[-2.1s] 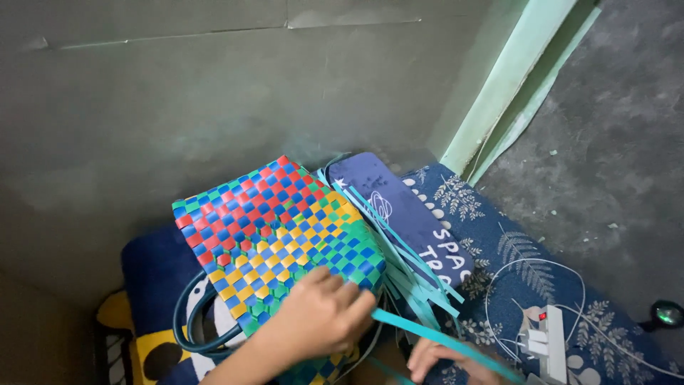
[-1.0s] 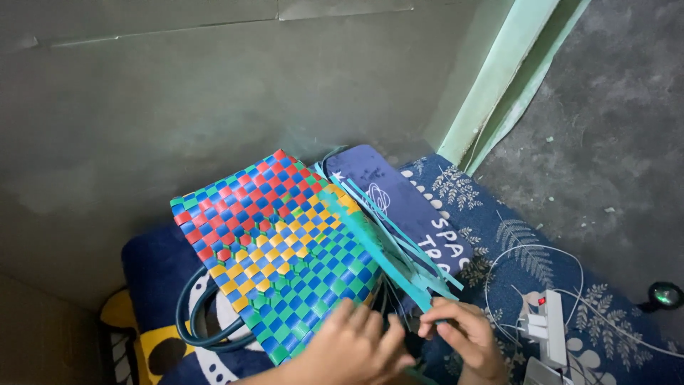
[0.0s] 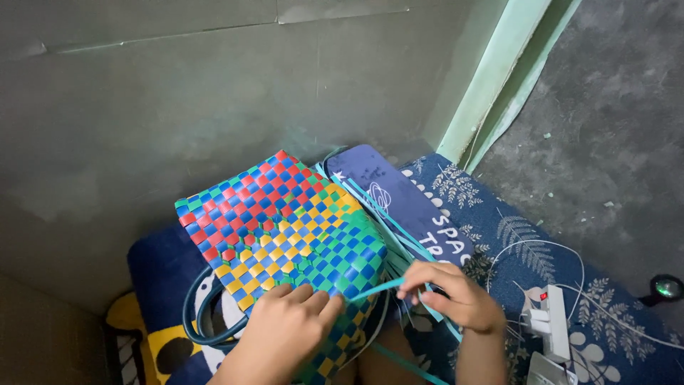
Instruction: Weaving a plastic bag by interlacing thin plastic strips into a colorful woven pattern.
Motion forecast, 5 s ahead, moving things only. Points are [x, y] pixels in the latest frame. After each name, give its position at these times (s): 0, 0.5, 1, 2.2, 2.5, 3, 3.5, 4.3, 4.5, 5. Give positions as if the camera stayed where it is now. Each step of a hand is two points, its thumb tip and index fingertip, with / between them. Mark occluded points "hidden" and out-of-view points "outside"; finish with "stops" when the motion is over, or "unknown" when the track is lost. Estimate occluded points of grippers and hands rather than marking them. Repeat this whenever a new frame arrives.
turquoise plastic strip: [390, 284] [408, 318] [387, 309] [408, 347] [426, 328] [441, 337] [422, 339] [416, 354] [416, 355] [414, 350]
left hand: [328, 311]/[331, 301] [341, 333]/[322, 340] [311, 276]/[287, 286] [368, 355]/[337, 318] [365, 314]/[332, 316] [333, 309]/[328, 310] [306, 297]/[321, 292] [310, 312]/[314, 294] stops
right hand: [422, 293]/[401, 293] [427, 318]/[416, 310] [429, 329]/[411, 307] [433, 318]/[419, 323] [388, 329]/[364, 311] [402, 326]/[392, 325] [364, 325]/[353, 305] [364, 307]/[353, 305] [361, 308]/[352, 301] [357, 308]/[352, 301]

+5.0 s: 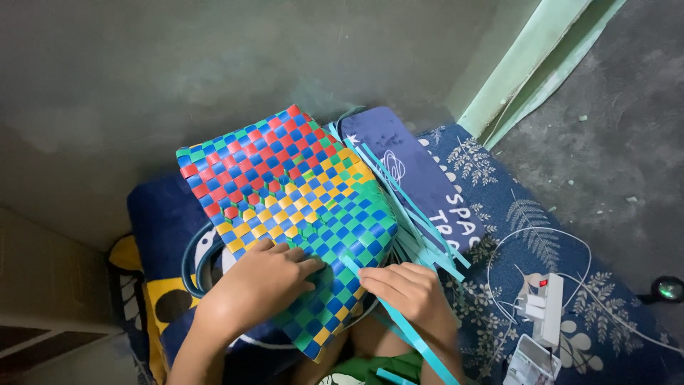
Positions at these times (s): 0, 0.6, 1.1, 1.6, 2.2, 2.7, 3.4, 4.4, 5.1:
turquoise plastic strip: [417, 340] [418, 345] [418, 345] [426, 326] [409, 296] [285, 224] [302, 213] [309, 232] [325, 211]
multicolored woven plastic bag: [291, 212] [291, 215] [290, 217] [290, 219] [294, 219] [295, 218] [297, 217] [305, 229] [297, 230]
left hand: [310, 286]/[320, 262] [313, 285]/[319, 264] [316, 287]/[317, 265] [330, 267]/[324, 234] [338, 256]/[325, 242] [163, 177]/[146, 190] [250, 184]/[238, 142] [275, 205]/[289, 206] [347, 269]/[366, 267]
right hand: [362, 289]/[357, 282] [366, 292]/[362, 283] [360, 273]/[354, 270] [381, 294]/[381, 290] [373, 273]/[347, 251] [364, 277]/[346, 249] [357, 271]/[343, 248] [375, 288]/[351, 251] [367, 299]/[357, 259]

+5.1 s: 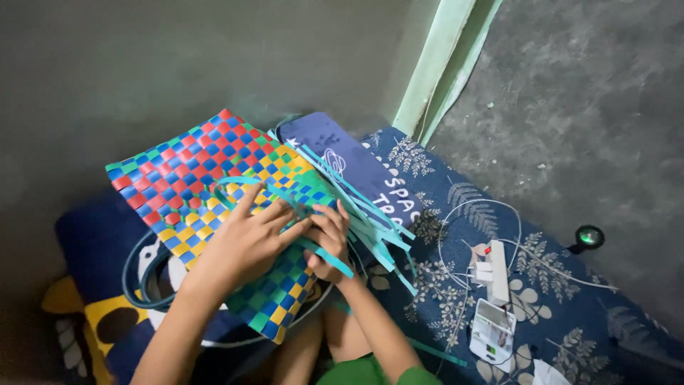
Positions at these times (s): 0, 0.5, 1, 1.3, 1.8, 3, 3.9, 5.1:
turquoise plastic strip: [251, 181] [249, 188] [221, 192] [226, 162] [226, 165] [174, 163] [155, 157] [158, 163]
multicolored woven plastic bag: [233, 212] [234, 212] [229, 211] [226, 211] [225, 206] [230, 201] [228, 201] [226, 197]
left hand: [280, 232]/[298, 227] [273, 215]/[281, 224] [276, 222]/[275, 227] [281, 226]/[275, 233] [278, 227]/[278, 227] [232, 204]/[234, 208] [207, 193]/[214, 194] [231, 215]/[241, 212]
right hand: [306, 261]/[297, 233] [305, 248]/[293, 230] [303, 247]/[289, 229] [302, 255]/[291, 232] [302, 240]/[293, 230] [312, 247]/[287, 227] [309, 236]/[303, 238] [284, 225]/[286, 228]

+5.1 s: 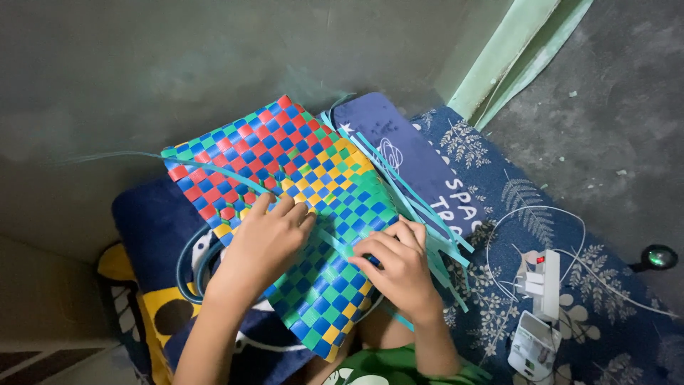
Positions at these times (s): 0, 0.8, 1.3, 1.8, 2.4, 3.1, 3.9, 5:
turquoise plastic strip: [219, 171] [270, 176] [212, 156] [229, 210] [251, 195] [253, 199] [247, 198] [239, 198]
left hand: [291, 229]/[301, 227] [270, 182]/[289, 187] [227, 176]/[243, 160] [124, 236]/[129, 249] [316, 225]/[296, 232] [337, 259]/[324, 247] [333, 246]/[318, 242] [335, 238]/[326, 237]
right hand: [350, 250]/[354, 256] [353, 252]/[350, 252] [366, 247]/[376, 260] [351, 219]/[346, 227] [352, 240]/[349, 237] [351, 252]/[350, 241] [362, 248]/[356, 253] [365, 250]/[357, 250]

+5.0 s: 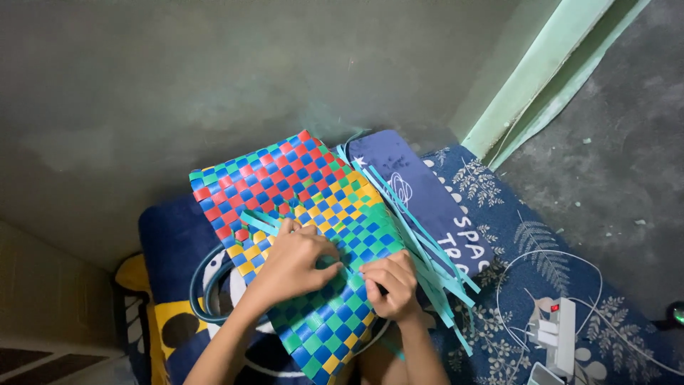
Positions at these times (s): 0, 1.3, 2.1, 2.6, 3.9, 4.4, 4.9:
turquoise plastic strip: [256, 220] [302, 228] [325, 249] [286, 218] [266, 248] [265, 247] [355, 277]
left hand: [342, 266]/[334, 263] [279, 223]/[266, 204] [298, 232]/[300, 228] [309, 266]/[325, 258] [335, 275]/[333, 270] [333, 275]/[352, 264] [310, 272]/[341, 257]
right hand: [369, 278]/[362, 279] [379, 282]/[371, 283] [381, 287]/[373, 288] [384, 297]/[375, 303] [388, 345]/[371, 307] [373, 310]/[373, 302] [434, 295]/[422, 295]

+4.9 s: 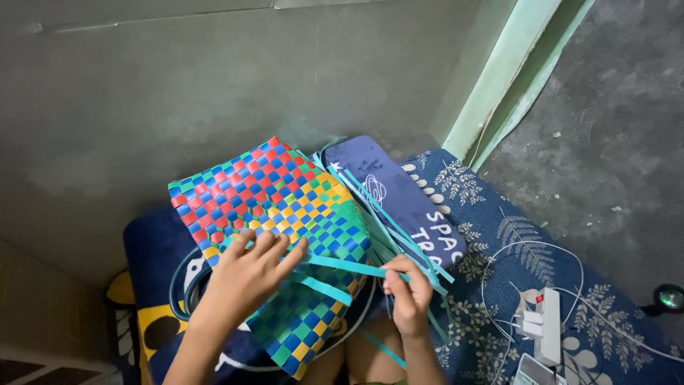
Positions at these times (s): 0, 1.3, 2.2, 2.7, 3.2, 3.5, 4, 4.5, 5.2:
turquoise plastic strip: [315, 260] [315, 211] [209, 277] [223, 222] [247, 255] [243, 208] [267, 192] [281, 224] [283, 212]
left hand: [275, 258]/[300, 240] [237, 225]/[240, 216] [140, 258]/[94, 211] [236, 212]/[245, 208] [301, 246]/[295, 273] [296, 237]/[294, 265] [300, 228]/[295, 260] [307, 252]/[295, 284] [322, 254]/[304, 271]
right hand: [390, 272]/[380, 274] [464, 268]/[457, 265] [372, 262]/[366, 259] [340, 268]/[335, 270] [357, 261]/[348, 261] [348, 284]/[343, 276] [333, 296]/[331, 285] [334, 321]/[329, 314] [327, 285]/[321, 267]

